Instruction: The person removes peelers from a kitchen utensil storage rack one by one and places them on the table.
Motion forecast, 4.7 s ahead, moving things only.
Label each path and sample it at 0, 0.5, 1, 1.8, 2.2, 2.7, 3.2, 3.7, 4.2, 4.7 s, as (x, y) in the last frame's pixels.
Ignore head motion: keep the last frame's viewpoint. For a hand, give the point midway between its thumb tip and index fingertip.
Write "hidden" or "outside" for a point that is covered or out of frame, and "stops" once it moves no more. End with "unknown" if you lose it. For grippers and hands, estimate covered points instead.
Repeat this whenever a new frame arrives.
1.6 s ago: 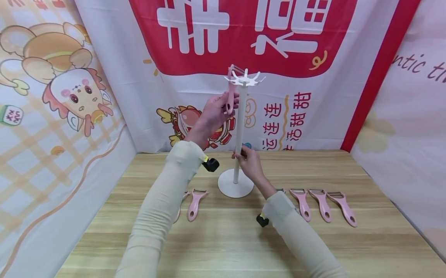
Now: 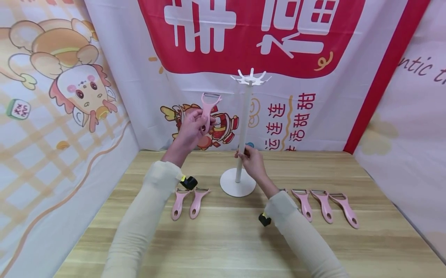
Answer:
pink peeler: (207, 110) (198, 124) (194, 131) (181, 158) (177, 167) (171, 176) (168, 185) (163, 194) (162, 198) (160, 200)
left hand: (205, 112) (196, 126) (192, 135) (180, 160) (175, 170) (169, 180) (166, 188) (161, 196) (160, 200) (157, 201)

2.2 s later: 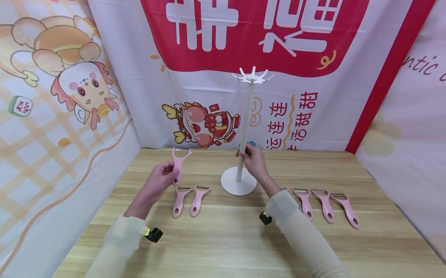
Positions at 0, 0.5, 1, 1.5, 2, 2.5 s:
pink peeler: (178, 165) (172, 174) (169, 183) (164, 192) (163, 197) (161, 198)
left hand: (176, 169) (170, 179) (167, 186) (162, 194) (161, 198) (158, 199)

